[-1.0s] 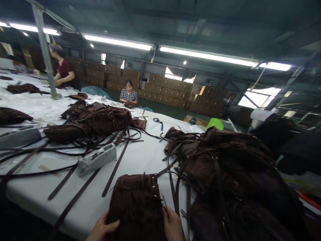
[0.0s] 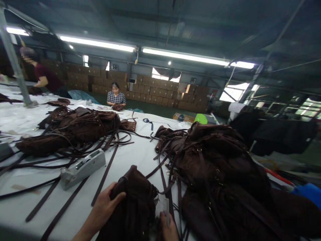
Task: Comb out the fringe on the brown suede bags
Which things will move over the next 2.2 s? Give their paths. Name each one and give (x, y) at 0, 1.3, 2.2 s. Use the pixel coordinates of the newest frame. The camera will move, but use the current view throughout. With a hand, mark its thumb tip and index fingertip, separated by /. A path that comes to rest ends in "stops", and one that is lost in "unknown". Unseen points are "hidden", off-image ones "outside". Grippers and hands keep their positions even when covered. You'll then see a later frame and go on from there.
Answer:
brown suede fringed bag: (131, 208) (147, 203) (150, 209)
small pale comb: (165, 208) (147, 204) (192, 213)
left hand: (124, 193)/(123, 191) (147, 176)/(145, 185) (139, 188)/(139, 194)
right hand: (169, 211)/(166, 214) (158, 204)/(156, 204) (193, 219)/(186, 210)

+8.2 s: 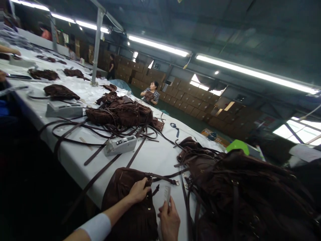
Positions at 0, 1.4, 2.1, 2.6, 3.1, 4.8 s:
brown suede fringed bag: (129, 204) hidden (128, 197) (148, 200) (139, 202) (143, 189)
small pale comb: (167, 196) (161, 185) (146, 191) (182, 207) (197, 222) hidden
right hand: (167, 200)/(169, 196) (161, 191)/(159, 182) (146, 209)/(147, 192) (182, 224)/(186, 209) (199, 232)/(198, 220) unknown

